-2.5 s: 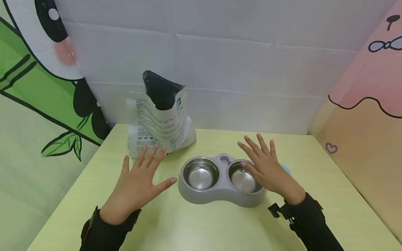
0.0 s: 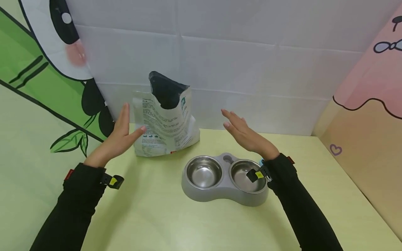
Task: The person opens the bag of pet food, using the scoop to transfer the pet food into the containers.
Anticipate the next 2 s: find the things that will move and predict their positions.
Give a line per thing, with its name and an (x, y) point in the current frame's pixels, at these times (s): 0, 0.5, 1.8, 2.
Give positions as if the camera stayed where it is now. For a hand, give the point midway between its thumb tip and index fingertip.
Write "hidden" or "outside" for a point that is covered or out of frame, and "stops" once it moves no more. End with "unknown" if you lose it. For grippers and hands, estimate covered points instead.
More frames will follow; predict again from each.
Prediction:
left hand: (131, 116) (127, 110) (131, 99) (131, 97)

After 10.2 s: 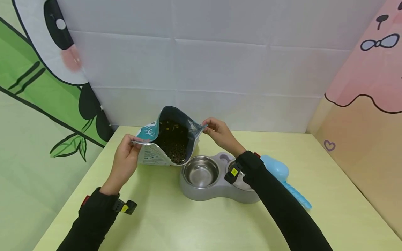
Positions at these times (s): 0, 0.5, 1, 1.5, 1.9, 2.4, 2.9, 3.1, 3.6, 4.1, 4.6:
right hand: (198, 129) (199, 131) (198, 131) (213, 127) (228, 129) (240, 130) (246, 135) (249, 137) (260, 142) (270, 151) (277, 159)

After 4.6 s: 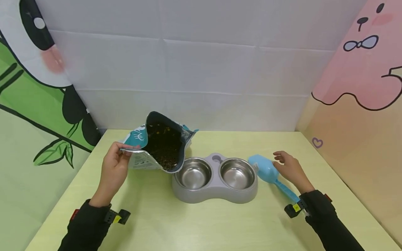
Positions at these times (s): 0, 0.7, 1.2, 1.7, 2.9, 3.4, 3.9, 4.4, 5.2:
blue plastic scoop: (270, 176) (270, 176) (270, 176) (271, 174) (282, 170) (281, 164) (276, 157) (271, 152) (260, 150)
right hand: (268, 157) (274, 169) (274, 181) (273, 187) (283, 182) (281, 177) (278, 172) (274, 167) (267, 165)

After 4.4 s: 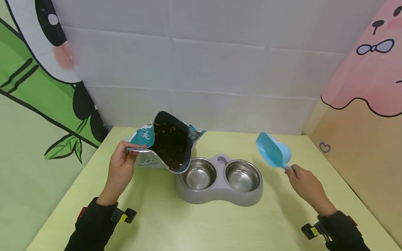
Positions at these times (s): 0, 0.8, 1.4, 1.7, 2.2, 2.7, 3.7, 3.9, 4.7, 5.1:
blue plastic scoop: (278, 155) (267, 153) (257, 150) (253, 150) (252, 150) (245, 145) (225, 148) (223, 149) (214, 149) (199, 152)
right hand: (280, 171) (272, 168) (264, 164) (262, 163) (264, 159) (259, 155) (239, 158) (238, 158) (229, 155) (217, 158)

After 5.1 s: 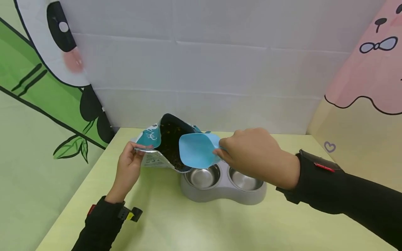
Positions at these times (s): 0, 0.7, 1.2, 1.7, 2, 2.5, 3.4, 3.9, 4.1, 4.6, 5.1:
white and teal pet food bag: (169, 143) (170, 144) (170, 144) (168, 145) (169, 145) (167, 144) (166, 146) (167, 145) (167, 145) (172, 141) (178, 136)
blue plastic scoop: (203, 150) (200, 149) (196, 147) (191, 149) (192, 153) (189, 154) (187, 161) (183, 163) (181, 163) (182, 159) (188, 150)
left hand: (139, 148) (139, 149) (139, 148) (138, 149) (139, 150) (138, 150) (138, 151) (139, 151) (138, 151) (146, 146) (152, 143)
right hand: (222, 156) (213, 154) (206, 147) (197, 132) (190, 133) (182, 136) (180, 146) (179, 149) (177, 151) (179, 150) (183, 144)

